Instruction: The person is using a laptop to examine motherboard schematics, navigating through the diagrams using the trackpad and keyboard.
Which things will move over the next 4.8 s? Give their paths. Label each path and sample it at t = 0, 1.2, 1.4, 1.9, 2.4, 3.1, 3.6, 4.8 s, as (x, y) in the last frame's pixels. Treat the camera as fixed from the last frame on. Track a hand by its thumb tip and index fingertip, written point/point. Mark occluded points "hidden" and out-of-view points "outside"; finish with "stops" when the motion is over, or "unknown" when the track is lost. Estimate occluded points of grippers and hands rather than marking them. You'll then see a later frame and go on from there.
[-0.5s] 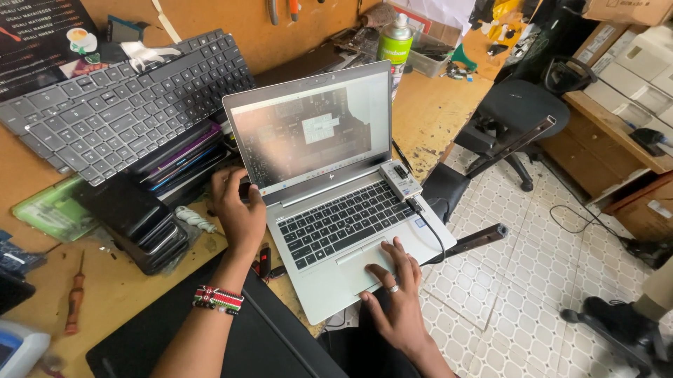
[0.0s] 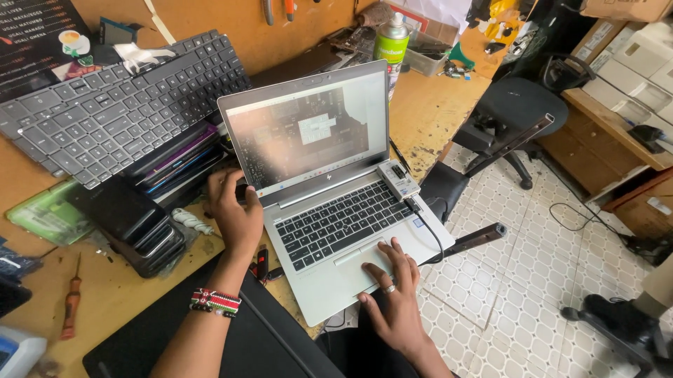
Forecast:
right hand: (361, 293)/(364, 268) (363, 293)/(364, 266) (360, 291)/(371, 255) (359, 291)/(373, 265) (360, 291)/(372, 268) (359, 291)/(373, 261) (360, 290)/(372, 262) (363, 290)/(374, 269)

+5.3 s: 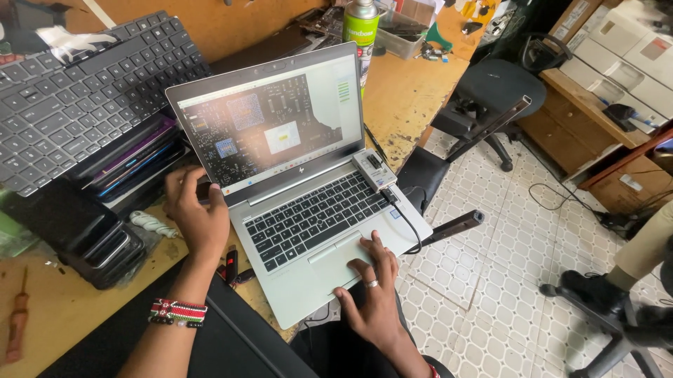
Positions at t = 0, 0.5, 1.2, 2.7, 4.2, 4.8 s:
right hand: (337, 289)/(350, 267) (337, 290)/(350, 264) (338, 285)/(351, 260) (340, 293)/(334, 275) (343, 290)/(351, 267) (344, 288)/(351, 267)

